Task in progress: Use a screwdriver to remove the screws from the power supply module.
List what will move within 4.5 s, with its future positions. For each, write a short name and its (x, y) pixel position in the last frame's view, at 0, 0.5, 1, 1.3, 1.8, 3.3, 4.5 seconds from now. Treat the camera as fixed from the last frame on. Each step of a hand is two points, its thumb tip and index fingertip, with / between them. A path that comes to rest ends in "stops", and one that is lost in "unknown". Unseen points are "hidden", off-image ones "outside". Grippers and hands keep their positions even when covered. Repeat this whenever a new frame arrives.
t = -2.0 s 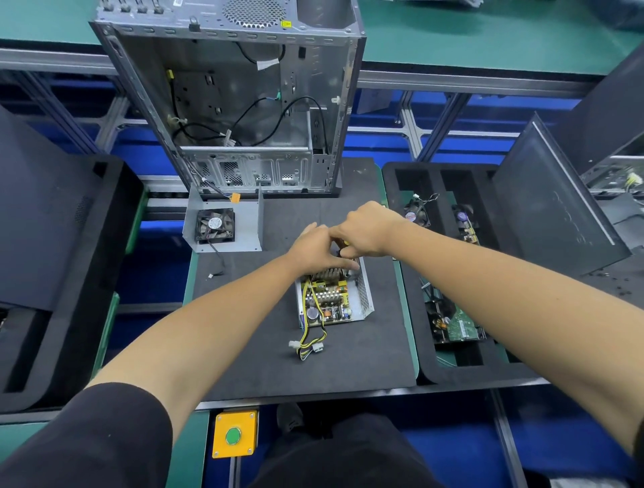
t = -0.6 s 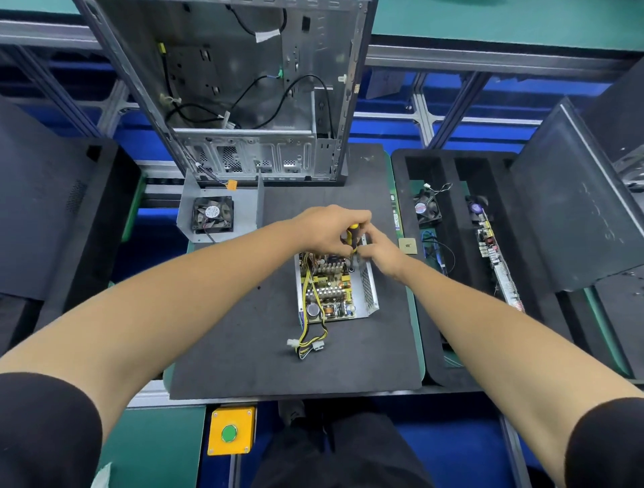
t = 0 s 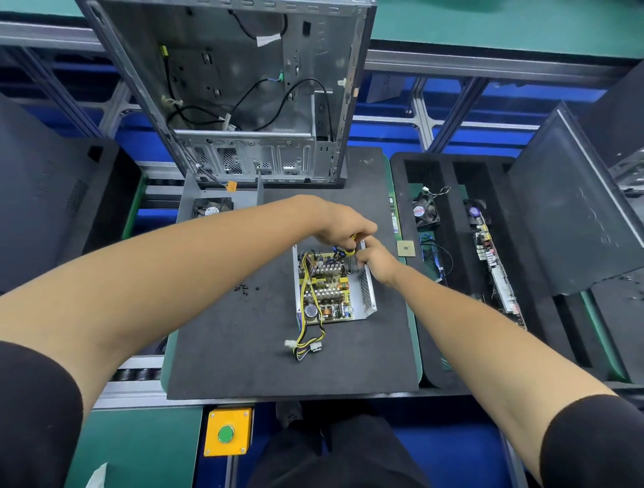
right hand: (360, 262)/(355, 254) (359, 258)/(354, 255) (366, 260)/(359, 255) (363, 261)/(357, 257) (359, 251)/(352, 255) stops

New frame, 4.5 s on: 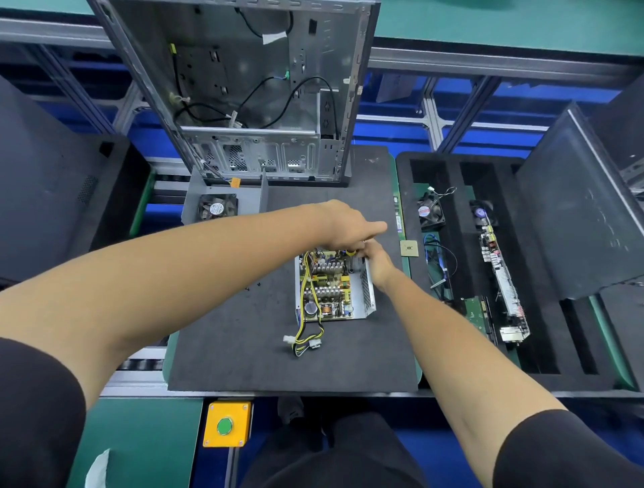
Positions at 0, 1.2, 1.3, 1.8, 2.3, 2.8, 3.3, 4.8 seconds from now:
yellow and black screwdriver: (354, 250) (352, 250) (352, 250) (355, 241) (354, 236) (349, 249) hidden (357, 248)
left hand: (363, 239)/(362, 230) (359, 236)/(362, 228) (358, 235)/(366, 228) (345, 242)/(360, 236) (353, 252)/(342, 222) (342, 250)/(347, 234) (349, 249)/(348, 235) (360, 269)/(358, 247)
right hand: (359, 246)/(356, 250) (359, 246)/(354, 250) (360, 249)/(357, 252) (355, 243)/(354, 247) (362, 241)/(352, 212) (360, 247)/(347, 244) (357, 245)/(344, 243) (360, 239)/(358, 231)

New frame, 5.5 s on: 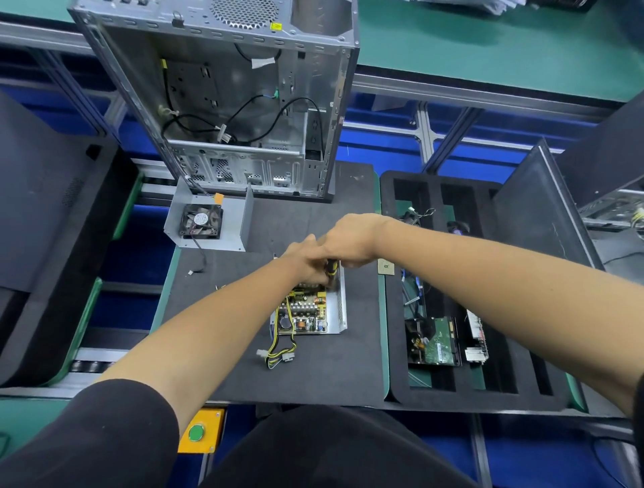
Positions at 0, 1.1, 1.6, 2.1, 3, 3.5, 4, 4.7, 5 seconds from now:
yellow and black screwdriver: (332, 267) (339, 261) (348, 234) (351, 236) (342, 233) (339, 233) (332, 237) (336, 239) (338, 238)
power supply module with wires: (309, 301) (309, 300) (309, 299) (310, 299) (308, 297) (309, 298) (315, 285) (319, 278) (320, 276)
left hand: (335, 281)/(328, 258) (325, 279)/(328, 274) (332, 286)/(328, 282) (330, 285)/(328, 280) (308, 255)/(315, 246) (295, 274)/(274, 260) (306, 252)/(300, 243) (291, 297)/(278, 262) (288, 278)/(272, 253)
right hand: (339, 258)/(325, 253) (334, 250)/(358, 241) (349, 220)/(373, 221) (351, 222)/(374, 224) (358, 219)/(367, 231) (349, 244)/(347, 250) (343, 248)/(344, 257) (350, 245)/(347, 257) (351, 245)/(347, 258)

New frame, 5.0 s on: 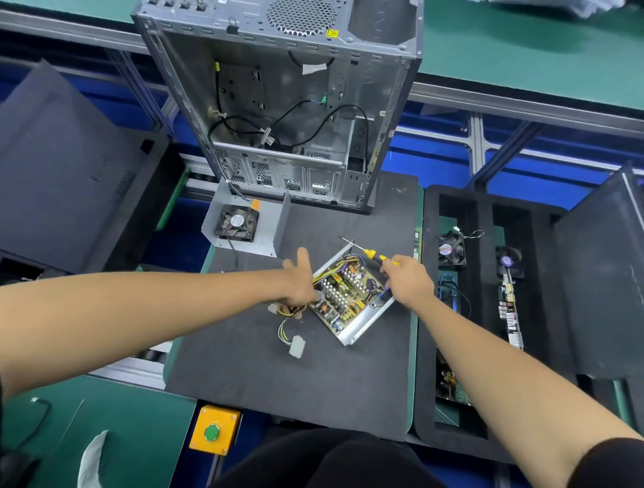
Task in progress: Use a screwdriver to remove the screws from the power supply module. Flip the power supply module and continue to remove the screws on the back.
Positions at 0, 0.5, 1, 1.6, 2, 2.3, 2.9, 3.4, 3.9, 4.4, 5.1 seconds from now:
yellow and black screwdriver: (373, 255) (377, 253) (386, 257) (380, 252) (378, 252) (380, 253) (380, 264) (384, 265) (383, 264) (387, 258) (377, 225)
power supply module with wires: (350, 294) (348, 295) (348, 293) (347, 292) (348, 292) (348, 293) (349, 295) (349, 296) (345, 288) (343, 284) (339, 278)
left hand: (317, 291)/(303, 263) (349, 241)/(351, 226) (388, 212)/(393, 200) (338, 188)/(336, 188) (323, 210)/(323, 196) (354, 262)/(340, 246) (366, 248)/(353, 248) (355, 260)/(350, 238) (383, 316)/(378, 299) (375, 309)/(369, 307) (355, 271)/(361, 249)
right hand: (387, 264)/(381, 277) (388, 262)/(386, 278) (390, 260)/(388, 274) (392, 261)/(385, 275) (392, 264)/(385, 277) (393, 264)/(385, 276) (392, 272)/(385, 289) (394, 276)/(386, 289) (397, 281)/(387, 290) (406, 275)/(391, 282) (388, 246)/(387, 260)

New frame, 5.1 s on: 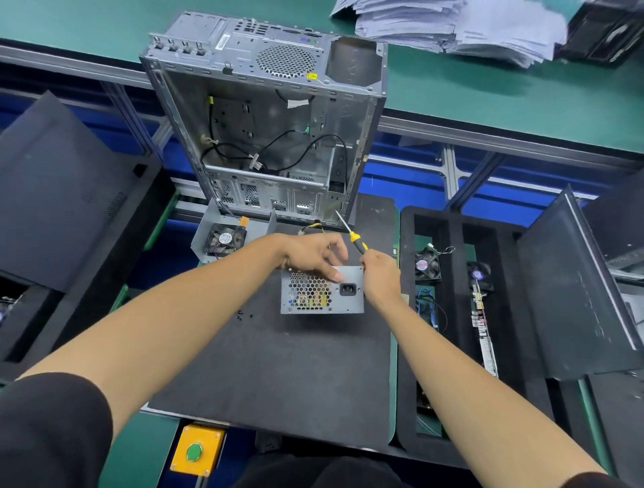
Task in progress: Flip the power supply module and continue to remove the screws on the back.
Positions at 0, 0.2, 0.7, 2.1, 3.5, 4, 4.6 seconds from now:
left hand: (337, 281)/(342, 261) (337, 273)/(346, 253) (346, 263)/(346, 256) (247, 318)/(244, 302) (298, 242)/(296, 231) (318, 228)/(306, 216) (324, 225)/(319, 218)
right hand: (367, 258)/(366, 271) (362, 253)/(358, 266) (364, 242)/(361, 260) (368, 252)/(368, 265) (366, 264)/(361, 275) (364, 264)/(361, 274) (362, 259)/(356, 271)

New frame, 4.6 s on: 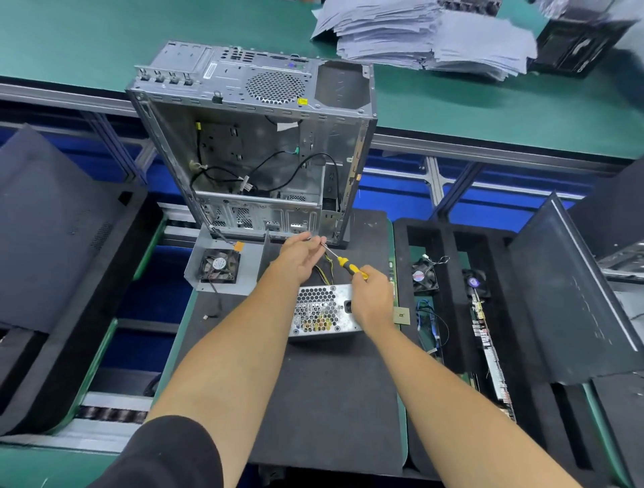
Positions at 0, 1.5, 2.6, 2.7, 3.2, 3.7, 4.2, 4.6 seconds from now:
yellow and black screwdriver: (346, 264) (345, 261) (346, 261) (347, 260) (347, 254) (382, 239) (398, 244) (391, 261)
left hand: (320, 244)/(314, 237) (323, 239)/(322, 238) (346, 289)/(331, 298) (346, 291)/(331, 300) (343, 291)/(334, 302) (339, 293)/(338, 303) (340, 294)/(332, 303) (341, 292)/(351, 291)
right hand: (362, 277)/(356, 290) (362, 273)/(358, 286) (361, 275)/(358, 286) (361, 273)/(356, 285) (368, 265)/(360, 275) (406, 240)/(398, 239) (409, 228)/(408, 229) (394, 243)/(394, 246)

